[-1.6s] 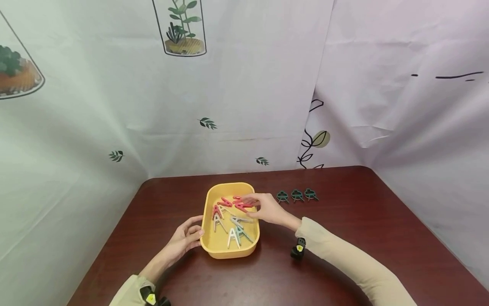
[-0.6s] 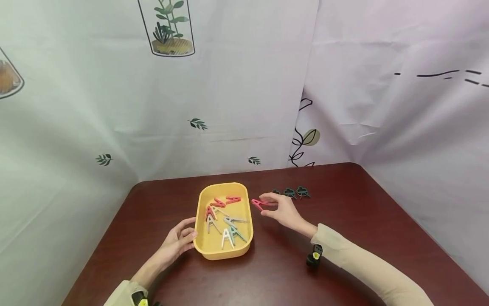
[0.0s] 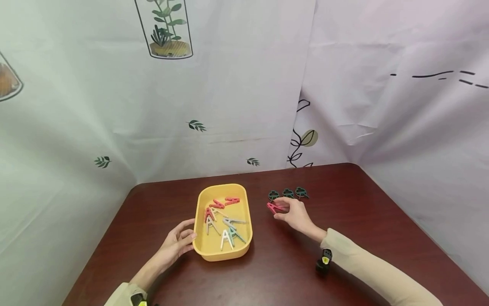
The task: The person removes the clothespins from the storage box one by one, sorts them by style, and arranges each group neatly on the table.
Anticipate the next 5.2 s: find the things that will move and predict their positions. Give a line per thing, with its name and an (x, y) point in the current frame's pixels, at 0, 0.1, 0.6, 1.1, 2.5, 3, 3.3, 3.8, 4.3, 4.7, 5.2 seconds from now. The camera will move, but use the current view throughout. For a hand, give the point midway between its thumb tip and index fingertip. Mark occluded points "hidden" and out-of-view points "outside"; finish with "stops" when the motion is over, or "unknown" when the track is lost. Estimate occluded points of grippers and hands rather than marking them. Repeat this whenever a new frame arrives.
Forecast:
right hand: (271, 211) (274, 211) (274, 216) (273, 219) (242, 199) (229, 198) (224, 199) (218, 201) (211, 205) (211, 208) (213, 211)

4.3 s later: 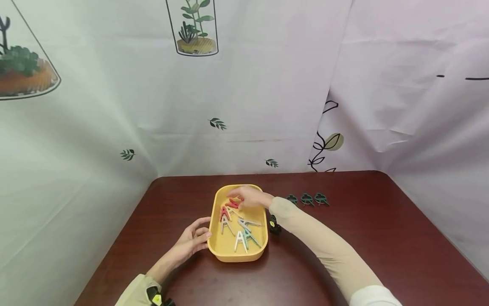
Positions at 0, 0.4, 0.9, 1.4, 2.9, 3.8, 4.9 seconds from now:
red clothespin: (232, 204) (233, 204) (238, 210) (239, 211) (248, 205) (257, 205) (282, 208)
right hand: (228, 204) (227, 207) (229, 211) (232, 212) (246, 205) (258, 208) (281, 213)

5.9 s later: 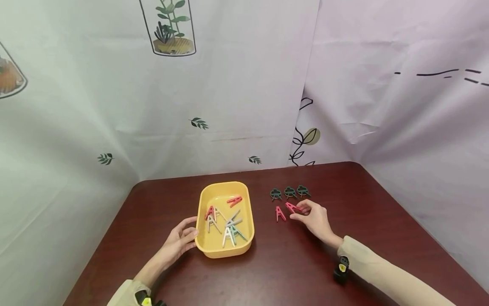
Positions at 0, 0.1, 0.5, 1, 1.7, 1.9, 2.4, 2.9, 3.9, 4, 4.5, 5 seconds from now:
right hand: (291, 214) (292, 214) (291, 216) (289, 216) (281, 195) (274, 194) (255, 194) (236, 195) (212, 210) (210, 211) (205, 212) (205, 215)

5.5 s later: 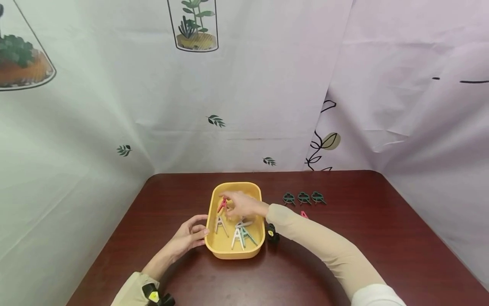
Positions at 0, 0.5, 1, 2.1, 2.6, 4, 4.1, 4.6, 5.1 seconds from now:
red clothespin: (223, 204) (232, 205) (239, 206) (268, 207) (285, 207) (318, 214) stops
right hand: (218, 207) (225, 204) (235, 205) (266, 207) (284, 209) (318, 215) (319, 216) (319, 218) (312, 209)

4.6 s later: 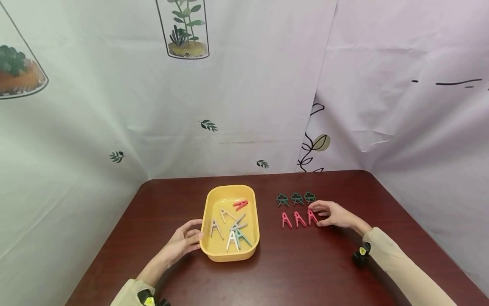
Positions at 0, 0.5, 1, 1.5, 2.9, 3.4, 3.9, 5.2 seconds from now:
red clothespin: (241, 205) (241, 205) (241, 205) (241, 205) (241, 205) (235, 206) (233, 202) (270, 201)
right hand: (311, 217) (305, 208) (288, 203) (264, 199) (230, 209) (229, 210) (225, 207) (272, 204)

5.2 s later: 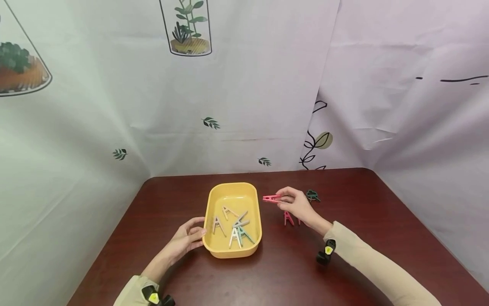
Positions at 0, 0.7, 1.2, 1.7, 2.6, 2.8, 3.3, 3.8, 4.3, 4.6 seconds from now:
red clothespin: (272, 199) (300, 203) (322, 209) (325, 211) stops
right hand: (274, 202) (302, 209) (322, 216) (327, 220) (321, 205) (314, 205) (295, 207) (285, 208) (264, 209) (251, 213)

